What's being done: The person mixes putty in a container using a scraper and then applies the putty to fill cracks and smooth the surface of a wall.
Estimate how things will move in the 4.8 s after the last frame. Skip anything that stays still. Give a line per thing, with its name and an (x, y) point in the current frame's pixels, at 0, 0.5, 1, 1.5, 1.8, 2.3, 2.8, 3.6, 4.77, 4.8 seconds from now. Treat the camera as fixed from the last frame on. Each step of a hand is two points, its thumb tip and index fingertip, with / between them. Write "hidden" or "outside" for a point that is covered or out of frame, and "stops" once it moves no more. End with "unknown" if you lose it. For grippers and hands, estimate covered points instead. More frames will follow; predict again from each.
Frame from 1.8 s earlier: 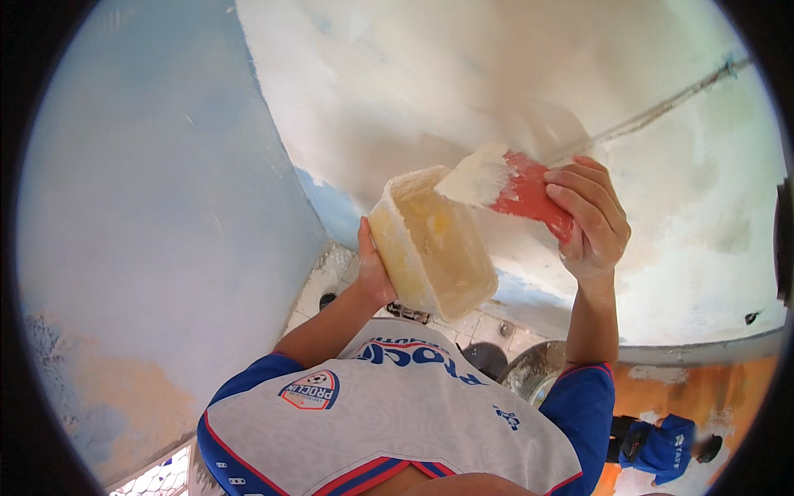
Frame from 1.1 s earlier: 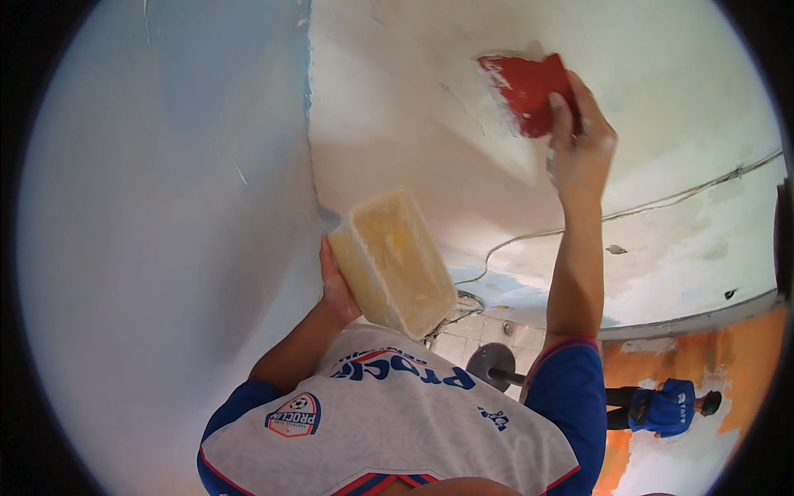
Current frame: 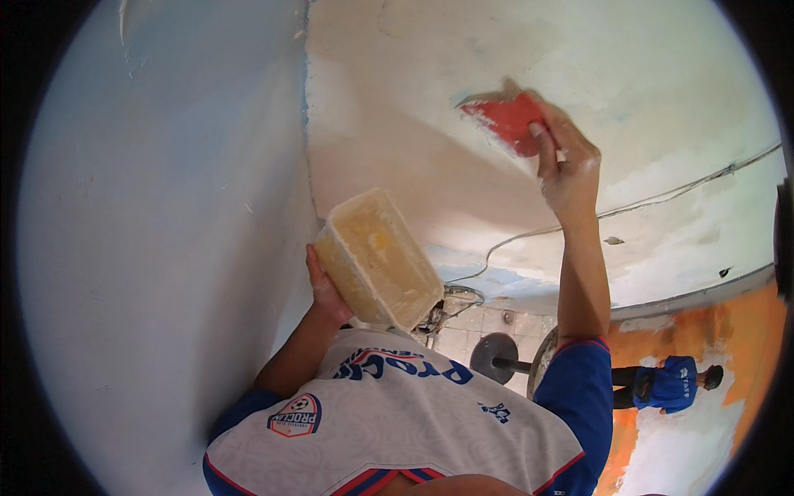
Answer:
translucent plastic putty container: (377, 258) (373, 263) (371, 269) (366, 272) (369, 272) (367, 272) (364, 271) (374, 267) (372, 247) (373, 247)
red putty scraper: (506, 122) (606, 98) (503, 113) (579, 105) (586, 114) (588, 137) (551, 99) (561, 100) (573, 103) (541, 104)
left hand: (305, 246)/(357, 230) (300, 251)/(352, 234) (297, 259)/(348, 242) (293, 266)/(345, 248) (293, 265)/(346, 246) (292, 263)/(344, 246) (291, 264)/(342, 246) (300, 262)/(350, 244) (303, 256)/(346, 225) (303, 256)/(347, 225)
right hand: (560, 121)/(557, 99) (617, 112)/(624, 91) (551, 112)/(552, 86) (605, 114)/(610, 96) (610, 120)/(617, 103) (613, 131)/(619, 118) (569, 89)/(590, 84) (590, 97)/(609, 93) (588, 95)/(608, 89) (570, 97)/(590, 90)

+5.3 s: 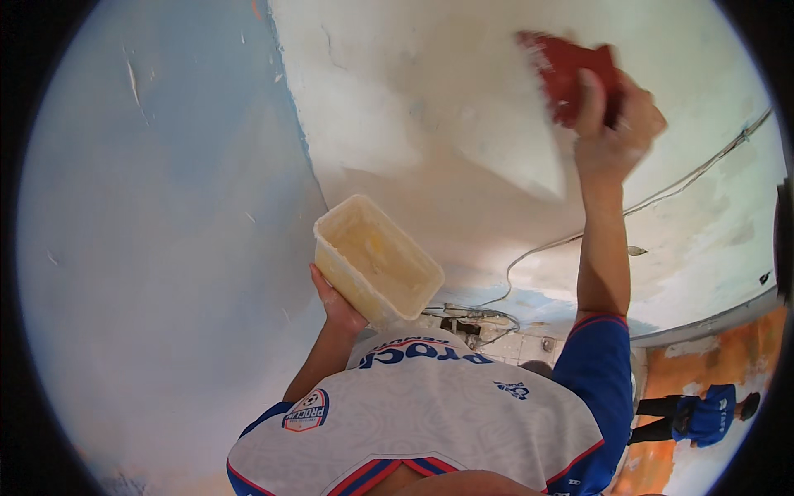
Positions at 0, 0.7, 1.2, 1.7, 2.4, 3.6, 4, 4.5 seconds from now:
red putty scraper: (571, 78) (577, 111) (491, 153) (580, 121) (599, 85) (501, 99) (440, 132) (510, 95)
right hand: (550, 85)/(564, 73) (560, 120)/(578, 107) (513, 143)/(525, 136) (566, 123)/(581, 108) (565, 91)/(578, 78) (509, 104)/(519, 93) (474, 120)/(482, 101) (525, 98)/(536, 95)

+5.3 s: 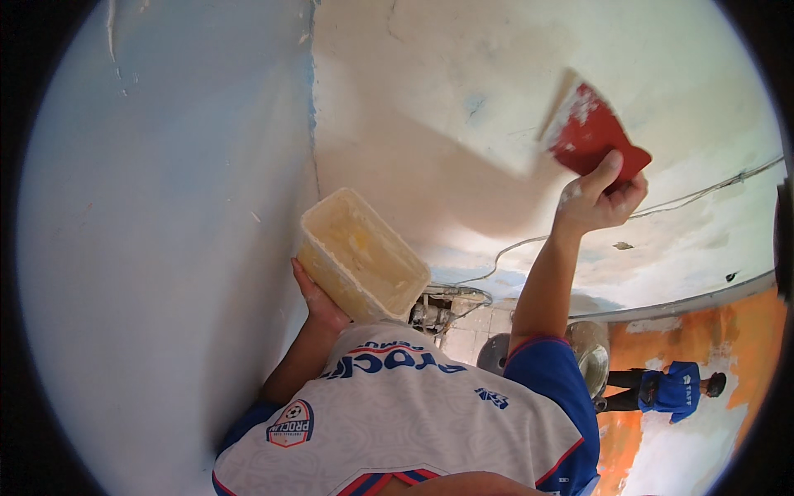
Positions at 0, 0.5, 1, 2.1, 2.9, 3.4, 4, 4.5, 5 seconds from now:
translucent plastic putty container: (362, 255) (365, 257) (368, 259) (366, 261) (368, 260) (394, 263) (461, 303) (487, 313) (497, 307)
red putty scraper: (591, 134) (566, 147) (644, 143) (559, 117) (458, 239) (492, 265) (589, 320) (543, 323) (587, 332)
left hand: (292, 260)/(335, 236) (296, 261)/(339, 240) (298, 261)/(341, 239) (295, 263)/(339, 239) (297, 260)/(344, 236) (327, 264)/(376, 238) (399, 306)/(442, 261) (419, 327)/(452, 278) (439, 314)/(474, 274)
right hand: (599, 144)/(604, 149) (605, 149)/(617, 149) (654, 155)/(655, 154) (579, 126)/(591, 119) (470, 289)/(467, 281) (494, 294)/(500, 296) (604, 330)/(614, 319) (553, 330)/(555, 327) (601, 338)/(608, 333)

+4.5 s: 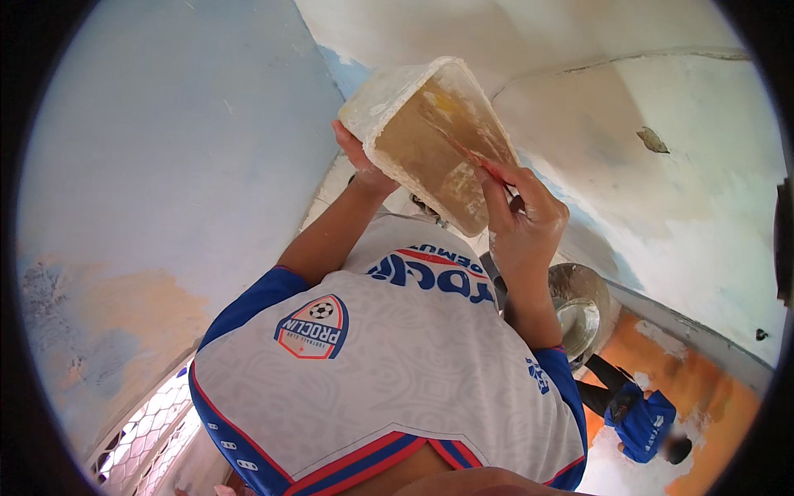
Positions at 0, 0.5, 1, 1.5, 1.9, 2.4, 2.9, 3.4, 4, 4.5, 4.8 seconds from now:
translucent plastic putty container: (428, 143) (441, 137) (429, 129) (363, 83) (346, 69) (331, 70) (327, 74) (322, 75) (321, 74) (312, 80) (306, 84)
red putty scraper: (473, 154) (534, 188) (450, 147) (367, 61) (346, 44) (303, 49) (277, 66) (277, 48) (267, 57) (290, 41) (284, 48)
left hand: (327, 121)/(393, 85) (350, 110)/(418, 85) (343, 90)/(420, 74) (277, 68)/(341, 43) (270, 65)/(324, 40) (258, 65)/(318, 38) (255, 69)/(316, 42) (259, 63)/(318, 39) (258, 63)/(312, 36) unknown
right hand: (489, 176)/(490, 168) (561, 219)/(576, 213) (478, 188)/(470, 177) (395, 92)/(377, 71) (358, 63)/(338, 38) (328, 63)/(311, 43) (304, 70)/(288, 50) (300, 63)/(285, 45) (297, 59)/(281, 43) (305, 57)/(293, 41) (301, 62)/(290, 45)

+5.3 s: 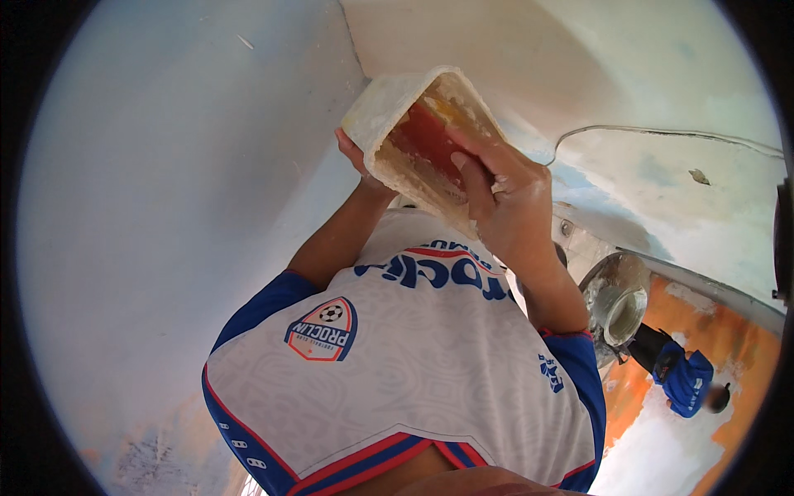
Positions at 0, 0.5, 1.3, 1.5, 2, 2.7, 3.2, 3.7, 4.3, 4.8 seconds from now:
translucent plastic putty container: (419, 143) (428, 135) (513, 136) (533, 146) (554, 178) (568, 180) (535, 154) (498, 118) (486, 118) (477, 119)
red putty scraper: (429, 143) (444, 139) (594, 148) (626, 161) (641, 191) (699, 176) (746, 170) hidden hidden hidden
left hand: (332, 125)/(396, 89) (339, 114)/(403, 82) (445, 99)/(493, 89) (473, 115)/(516, 106) (503, 160)/(538, 142) (514, 165)/(549, 145) (475, 141)/(515, 124) (428, 95)/(479, 83) (418, 91)/(466, 82) (414, 94)/(462, 86)
right hand: (466, 155)/(454, 131) (475, 151)/(467, 123) (631, 159)/(633, 138) (656, 175)/(655, 156) (656, 196)/(650, 178) (713, 200)/(712, 174) (742, 190)/(750, 176) unknown

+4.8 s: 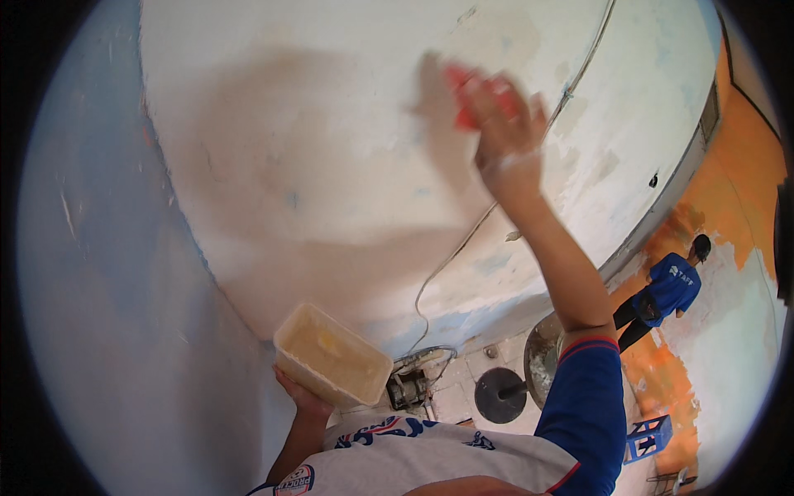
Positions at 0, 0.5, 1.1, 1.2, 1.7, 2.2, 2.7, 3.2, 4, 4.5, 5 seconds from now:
red putty scraper: (475, 95) (509, 35) (506, 33) (432, 137) (444, 114) (411, 146) (407, 157) (425, 152) (506, 27) (502, 31) (497, 38)
right hand: (500, 113)/(480, 74) (512, 69)/(500, 35) (506, 67)/(501, 37) (447, 148)/(434, 123) (461, 130)/(444, 109) (455, 143)/(430, 121) (447, 151)/(422, 128) (465, 149)/(445, 131) (510, 64)/(499, 36) (508, 66)/(498, 40) (498, 73)/(491, 52)

